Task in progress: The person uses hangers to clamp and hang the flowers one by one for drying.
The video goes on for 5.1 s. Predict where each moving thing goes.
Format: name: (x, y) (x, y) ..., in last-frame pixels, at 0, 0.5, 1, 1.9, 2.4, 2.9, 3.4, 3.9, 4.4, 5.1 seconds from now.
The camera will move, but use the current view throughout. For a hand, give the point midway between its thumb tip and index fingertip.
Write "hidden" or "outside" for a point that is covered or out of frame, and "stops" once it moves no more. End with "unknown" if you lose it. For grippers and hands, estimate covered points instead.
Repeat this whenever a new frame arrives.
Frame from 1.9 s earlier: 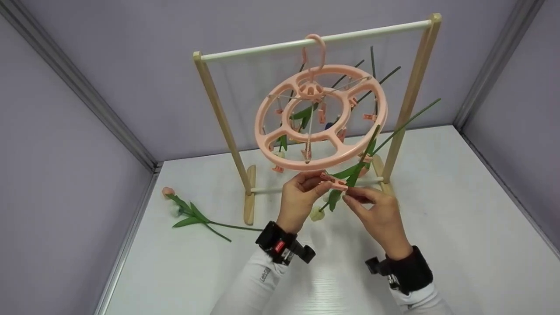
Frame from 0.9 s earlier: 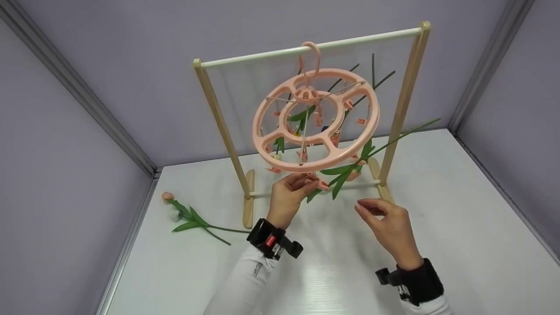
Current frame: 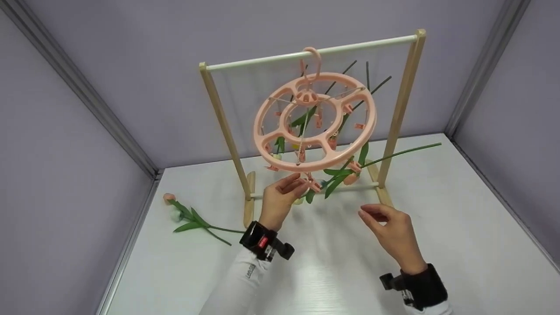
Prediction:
peach pink tulip: (199, 223) (199, 223) (199, 223) (199, 223) (196, 219) (218, 215) (247, 232) (285, 234) (294, 229) (297, 224)
left hand: (304, 178) (265, 212) (223, 231) (219, 235) (215, 223) (219, 213) (247, 210) (282, 211) (288, 208) (265, 181)
right hand: (360, 209) (380, 221) (407, 229) (430, 226) (433, 227) (421, 224) (371, 233) (315, 237) (300, 235) (300, 231)

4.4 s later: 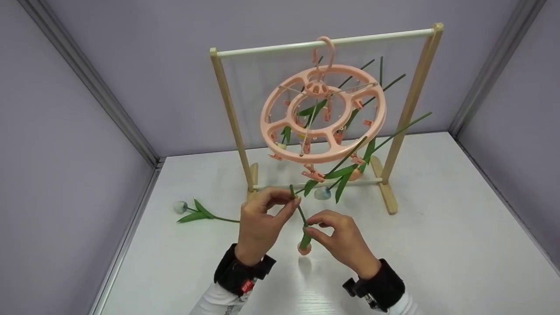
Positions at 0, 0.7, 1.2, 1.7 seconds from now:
peach pink tulip: (304, 220) (305, 214) (307, 213) (313, 212)
left hand: (297, 198) (272, 171) (269, 147) (278, 147)

